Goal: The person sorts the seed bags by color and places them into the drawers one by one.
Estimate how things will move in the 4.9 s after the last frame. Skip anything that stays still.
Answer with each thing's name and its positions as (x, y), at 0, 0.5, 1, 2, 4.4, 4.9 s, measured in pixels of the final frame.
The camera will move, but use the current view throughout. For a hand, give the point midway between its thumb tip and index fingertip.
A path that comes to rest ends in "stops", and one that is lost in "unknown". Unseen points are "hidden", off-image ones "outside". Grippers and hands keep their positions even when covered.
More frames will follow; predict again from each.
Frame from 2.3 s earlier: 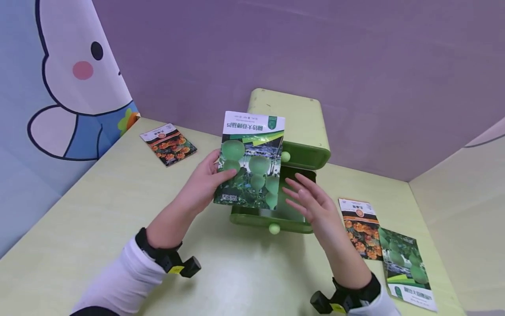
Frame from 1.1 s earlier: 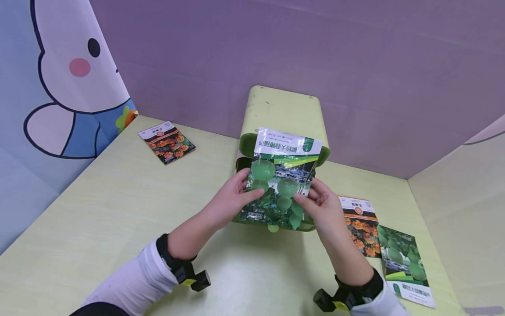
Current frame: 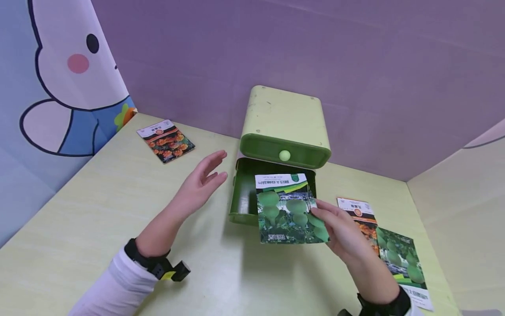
green gourd seed packet: (290, 209) (283, 191) (276, 188) (267, 191) stops
left hand: (226, 163) (238, 189) (241, 194) (238, 195) (237, 197) (212, 171)
right hand: (303, 201) (294, 187) (286, 183) (345, 195) unknown

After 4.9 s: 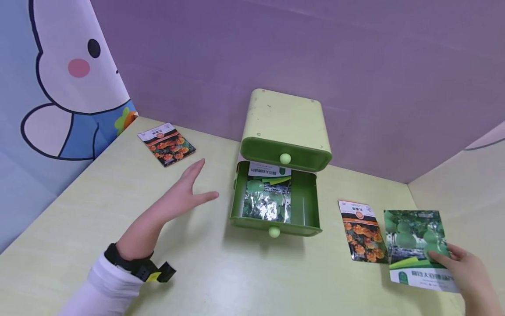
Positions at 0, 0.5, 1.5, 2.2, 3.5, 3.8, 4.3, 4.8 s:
green gourd seed packet: hidden hidden (304, 161) (269, 150) (277, 194) stops
left hand: (213, 174) (233, 145) (281, 160) (256, 154) (261, 188) (263, 187) (266, 188) (256, 181)

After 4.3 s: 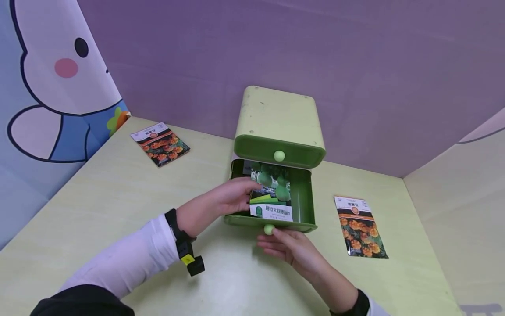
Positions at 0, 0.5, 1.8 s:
left hand: (261, 185) (251, 179) (261, 102)

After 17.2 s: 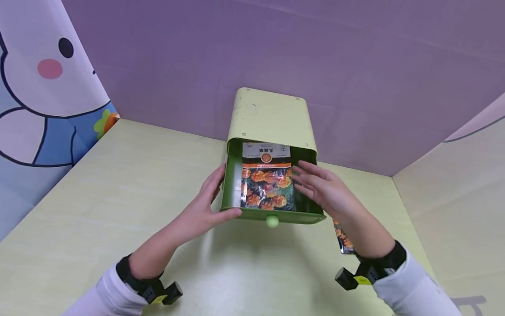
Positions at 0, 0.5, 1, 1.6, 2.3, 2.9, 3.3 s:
orange marigold seed packet: (344, 239) (344, 239) (344, 239) (349, 224) (350, 226) (367, 217) (382, 202)
right hand: (295, 169) (351, 181) (362, 212) (349, 225) (351, 221) (367, 208) (375, 193)

